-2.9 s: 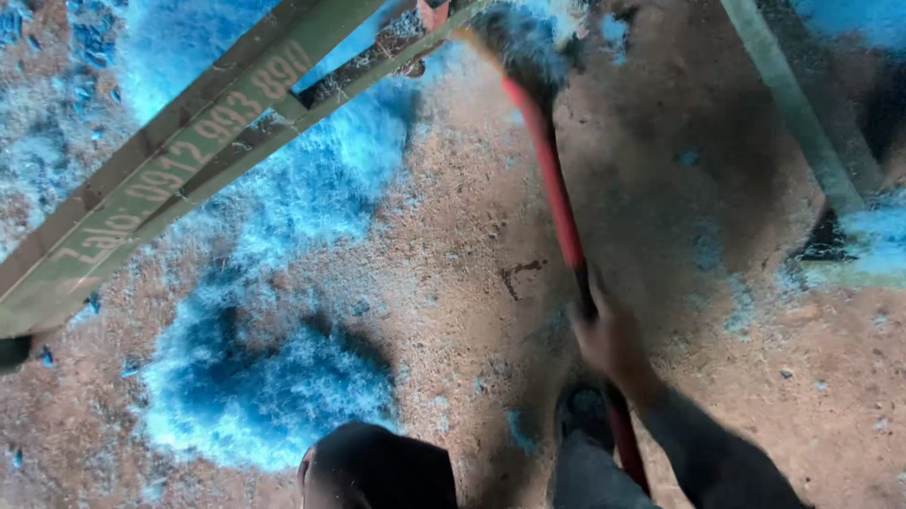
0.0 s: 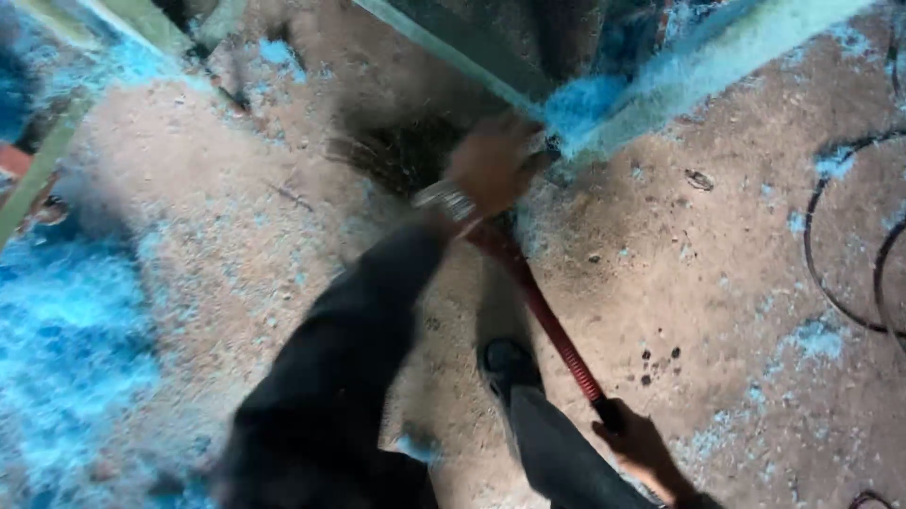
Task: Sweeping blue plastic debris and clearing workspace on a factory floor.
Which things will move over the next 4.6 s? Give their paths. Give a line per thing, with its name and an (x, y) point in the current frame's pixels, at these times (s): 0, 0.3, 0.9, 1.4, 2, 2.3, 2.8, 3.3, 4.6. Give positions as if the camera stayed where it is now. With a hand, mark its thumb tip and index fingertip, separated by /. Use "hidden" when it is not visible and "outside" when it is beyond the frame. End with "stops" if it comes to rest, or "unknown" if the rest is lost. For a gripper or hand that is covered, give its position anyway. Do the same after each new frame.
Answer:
straw broom with red and black handle: (545, 318) (539, 346) (555, 245) (510, 193) (496, 111) (567, 187) (557, 41) (549, 244) (529, 104)
clump of blue plastic fluff: (583, 107) (590, 117) (206, 192) stops
left hand: (556, 150)/(560, 112) (569, 136)/(595, 107) (355, 266)/(341, 249) (438, 349)/(439, 367) (482, 203)/(495, 207) (634, 359)/(640, 348) (448, 277)/(447, 276) (420, 261)/(423, 266) (324, 305)/(336, 305)
right hand: (597, 429)/(601, 415) (595, 404)/(598, 398) (556, 325)/(561, 329) (469, 248)/(470, 254) (475, 166)/(489, 177) (598, 304)/(603, 301) (514, 142)/(524, 156) (641, 373)/(649, 357) (493, 152)/(499, 162)

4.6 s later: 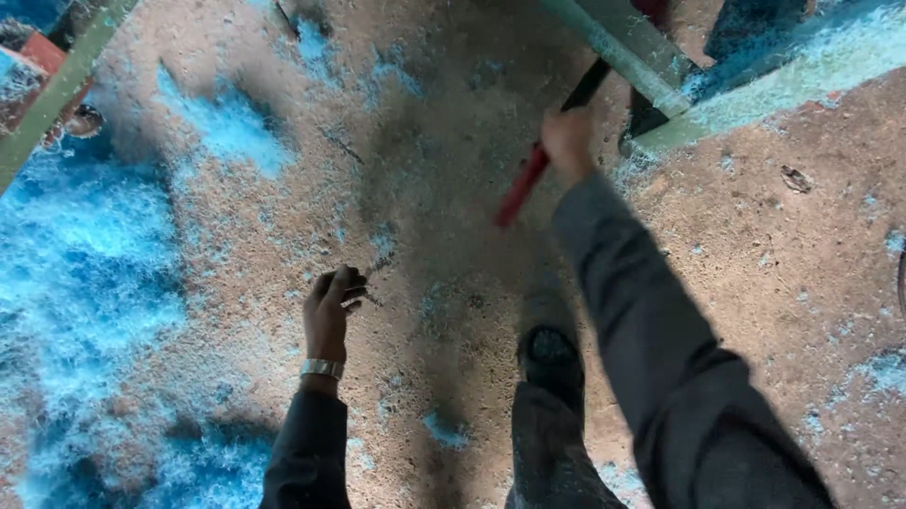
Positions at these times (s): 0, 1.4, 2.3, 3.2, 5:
straw broom with red and black handle: (597, 71) (614, 165) (492, 123) (509, 50) (577, 191)
left hand: (340, 271)/(353, 272) (429, 279)/(378, 241) (433, 279)/(382, 239) (435, 281)/(387, 243) (443, 275)/(393, 235)
right hand: (546, 123)/(551, 136) (624, 310)/(638, 307) (545, 252)/(558, 227) (534, 193)/(546, 180) (667, 334)/(682, 318)

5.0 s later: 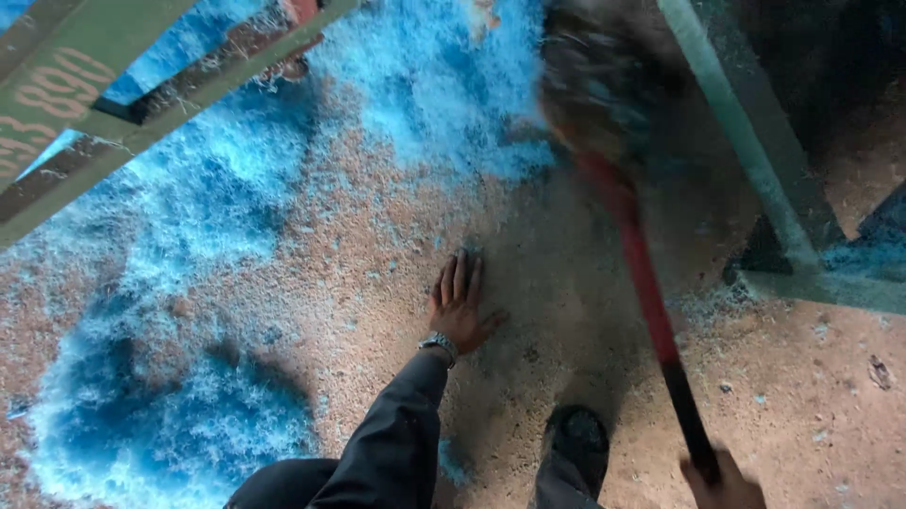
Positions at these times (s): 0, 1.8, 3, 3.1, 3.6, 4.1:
straw broom with red and black handle: (646, 283) (682, 313) (903, 478) outside (714, 453) (645, 287)
left hand: (504, 312)/(476, 258) (427, 471)/(435, 450) outside outside (455, 480)/(471, 454) (454, 504)/(461, 471)
right hand: (681, 456)/(700, 446) outside outside outside outside (564, 415)/(578, 417)

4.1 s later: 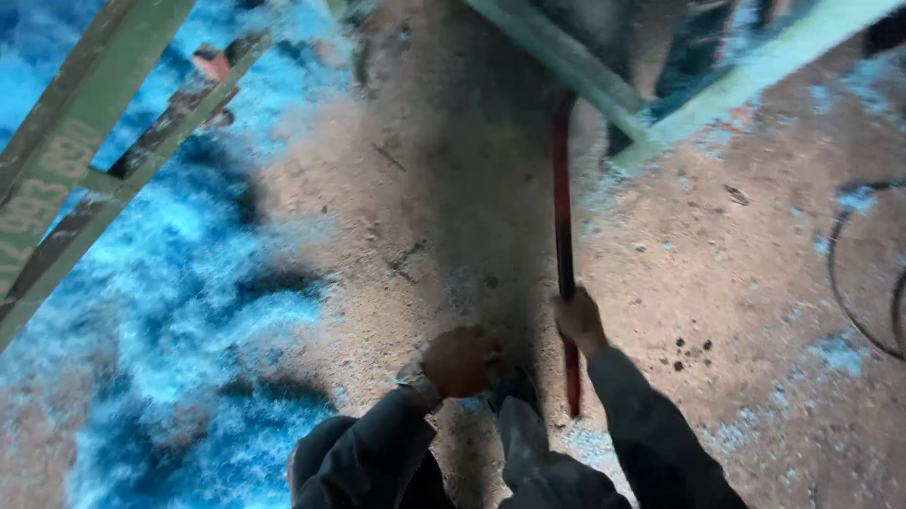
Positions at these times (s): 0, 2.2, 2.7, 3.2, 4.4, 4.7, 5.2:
straw broom with red and black handle: (562, 191) outside outside outside hidden outside hidden
right hand: (550, 301)/(561, 302) outside outside outside unknown

